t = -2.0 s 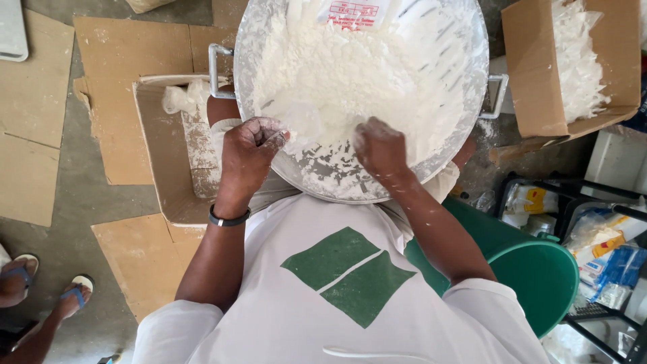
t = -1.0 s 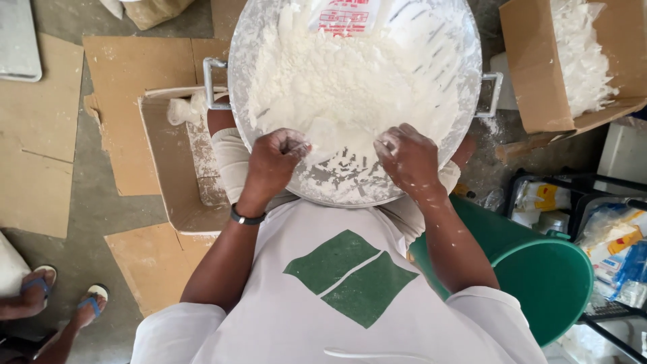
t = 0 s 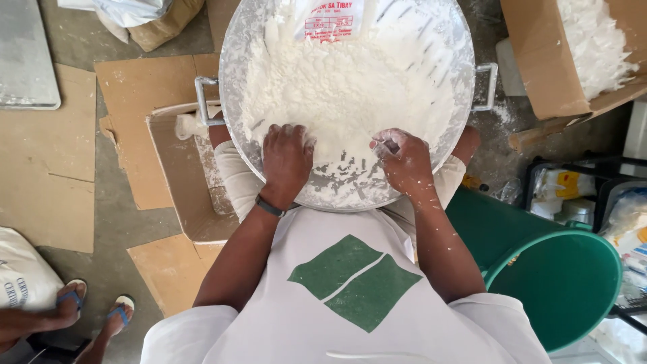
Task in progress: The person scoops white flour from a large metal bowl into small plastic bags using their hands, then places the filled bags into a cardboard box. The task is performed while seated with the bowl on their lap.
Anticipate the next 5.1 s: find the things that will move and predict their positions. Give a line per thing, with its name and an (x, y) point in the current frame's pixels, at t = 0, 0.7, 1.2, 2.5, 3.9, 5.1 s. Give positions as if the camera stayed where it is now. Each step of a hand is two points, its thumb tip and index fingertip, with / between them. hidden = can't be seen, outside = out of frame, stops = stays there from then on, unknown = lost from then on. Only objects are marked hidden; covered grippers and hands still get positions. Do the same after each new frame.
flour-coated metal spoon: (384, 145) (363, 133) (377, 146) (375, 135) (362, 157) (372, 135)
left hand: (312, 142)/(303, 132) (304, 151)/(295, 145) (303, 150)/(295, 138) (306, 159)/(294, 163) stops
right hand: (372, 145)/(374, 142) (350, 133)/(353, 133) (364, 148)/(370, 146) (363, 136)/(367, 135) (353, 156)/(356, 154) (364, 137)/(367, 137)

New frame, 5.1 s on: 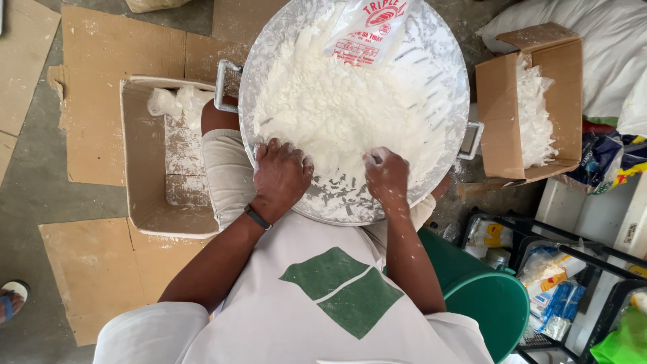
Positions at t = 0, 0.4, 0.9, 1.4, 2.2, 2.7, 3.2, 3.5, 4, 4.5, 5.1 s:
flour-coated metal spoon: (371, 157) (367, 174) (357, 133) (373, 164) (371, 158) (365, 160) (355, 146) (360, 153) (351, 146) (369, 168) (361, 163)
right hand: (365, 156)/(366, 158) (360, 173)/(359, 170) (352, 137)/(351, 137) (364, 163)/(365, 165) (362, 156)/(363, 157) (354, 161)/(355, 160) (347, 146)/(348, 147) (349, 157)/(348, 154) (344, 147)/(344, 147) (361, 168)/(364, 167) (350, 165)/(351, 164)

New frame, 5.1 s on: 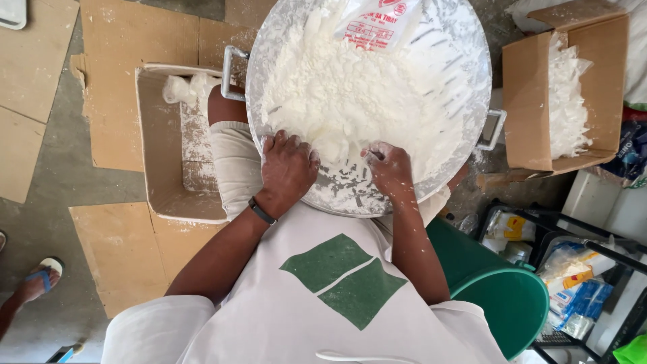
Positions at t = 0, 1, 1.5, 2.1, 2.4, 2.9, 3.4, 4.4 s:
flour-coated metal spoon: (372, 153) (386, 162) (393, 148) (390, 153) (381, 144) (402, 156) (382, 165) (387, 153)
right hand: (361, 155)/(362, 154) (372, 163)/(372, 162) (387, 146)/(388, 147) (384, 150)/(386, 152) (374, 144)/(375, 144) (395, 154)/(397, 155) (371, 164)/(372, 161) (379, 150)/(380, 152)

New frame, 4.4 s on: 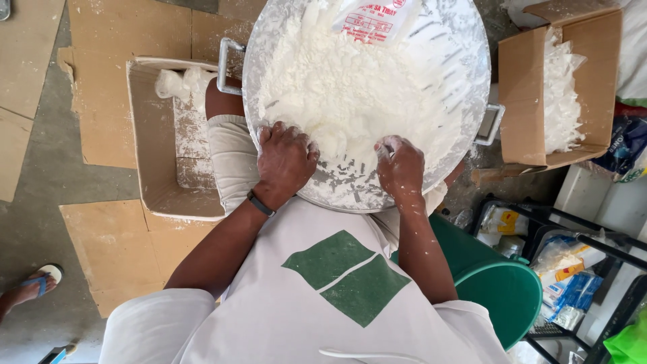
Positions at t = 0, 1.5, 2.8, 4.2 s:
flour-coated metal spoon: (385, 148) (371, 138) (379, 153) (375, 137)
right hand: (377, 145)/(378, 147) (364, 137)/(364, 138) (370, 154)/(370, 153) (364, 140)/(364, 139)

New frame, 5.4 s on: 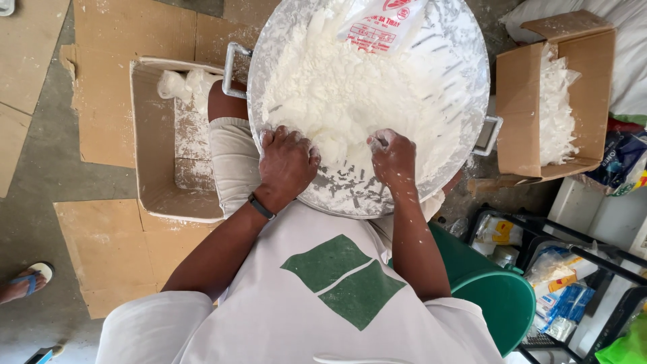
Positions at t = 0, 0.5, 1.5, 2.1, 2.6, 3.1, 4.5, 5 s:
small clear plastic bag: (330, 145) (330, 145) (330, 145) (330, 145) (344, 151) (351, 162) (332, 153) (333, 152)
flour-coated metal spoon: (377, 140) (376, 160) (383, 137) (380, 161) (420, 174) (410, 177) (378, 164) (375, 157)
left hand: (314, 151)/(305, 150) (315, 152)/(305, 151) (315, 151)/(304, 151) (315, 152)/(305, 151) (348, 172)/(332, 162) (345, 175)/(338, 166) (316, 157)/(308, 157) (319, 161)/(307, 154)
right hand: (370, 139)/(371, 140) (368, 159)/(369, 157) (374, 137)/(375, 138) (371, 163)/(372, 160) (412, 169)/(414, 169) (407, 175)/(403, 173) (376, 163)/(373, 161) (367, 160)/(365, 157)

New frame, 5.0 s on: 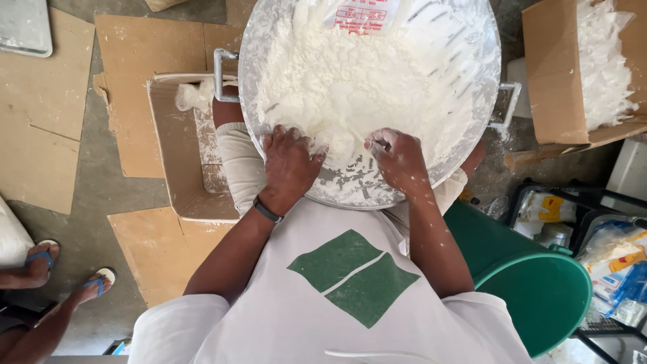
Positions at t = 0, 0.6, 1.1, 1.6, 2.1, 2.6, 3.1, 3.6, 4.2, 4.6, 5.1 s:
small clear plastic bag: (334, 143) (341, 145) (343, 140) (346, 146) (346, 152) (338, 141) stops
flour-coated metal spoon: (376, 143) (385, 158) (377, 162) (371, 169) (389, 171) (391, 160) (356, 150) (381, 153) (364, 154) (364, 153) (390, 137)
left hand: (320, 153)/(308, 147) (327, 145)/(321, 145) (336, 148)/(318, 135) (335, 135)/(328, 129) (335, 160)/(321, 135) (320, 144)/(308, 122) (329, 143)/(321, 125) (329, 147)/(321, 139) (321, 154)/(320, 131) (330, 173)/(330, 167) (330, 169)/(331, 171)
right hand: (368, 147)/(366, 143) (380, 158)/(379, 158) (374, 164)/(369, 163) (370, 172)/(368, 173) (386, 175)/(380, 172) (386, 169)/(384, 144) (349, 150)/(357, 141) (371, 152)/(375, 149) (358, 155)/(362, 153) (362, 153)/(362, 155) (381, 137)/(385, 138)

